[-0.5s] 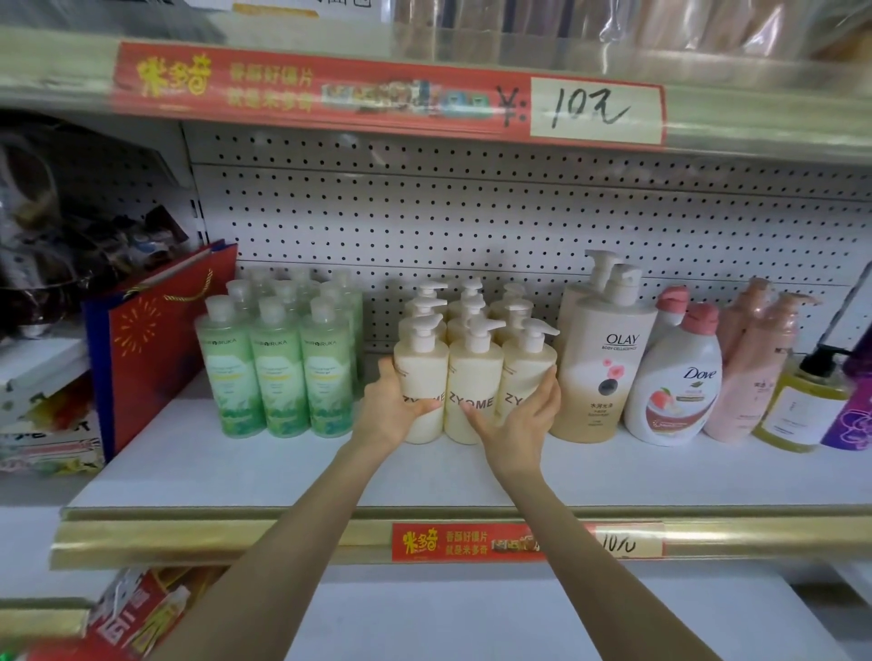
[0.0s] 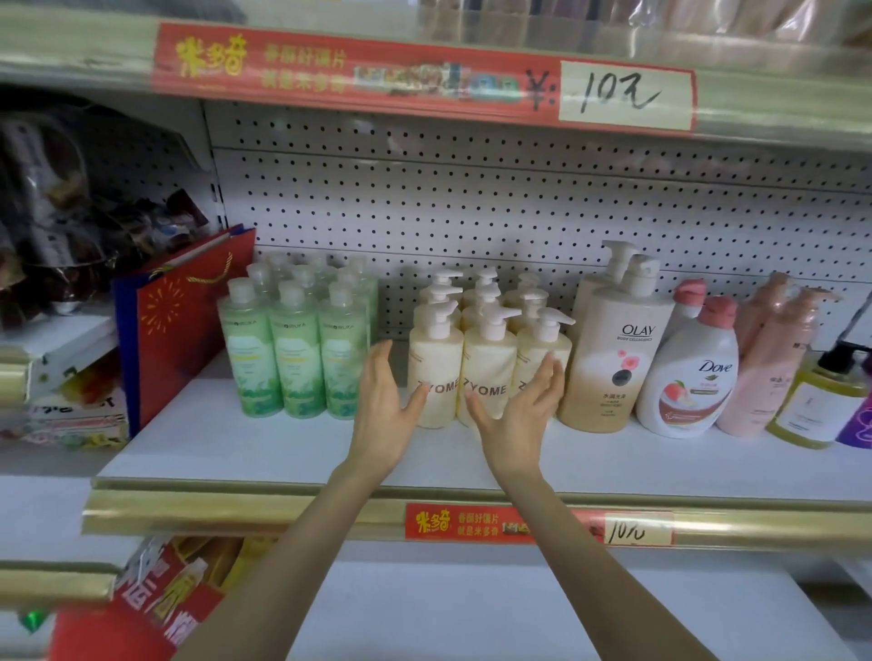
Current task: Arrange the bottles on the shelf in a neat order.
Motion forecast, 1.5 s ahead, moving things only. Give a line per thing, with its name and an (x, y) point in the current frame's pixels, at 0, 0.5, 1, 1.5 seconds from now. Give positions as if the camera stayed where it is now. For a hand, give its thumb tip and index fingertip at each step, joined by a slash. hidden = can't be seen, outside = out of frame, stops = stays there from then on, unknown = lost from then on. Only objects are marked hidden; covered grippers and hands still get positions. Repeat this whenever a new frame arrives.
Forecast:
left hand: (428, 379)/(387, 337) (291, 363)/(205, 323) (298, 379)/(241, 342) (300, 391)/(228, 346)
right hand: (464, 385)/(544, 347) (304, 377)/(369, 312) (288, 366)/(373, 309) (348, 370)/(396, 331)

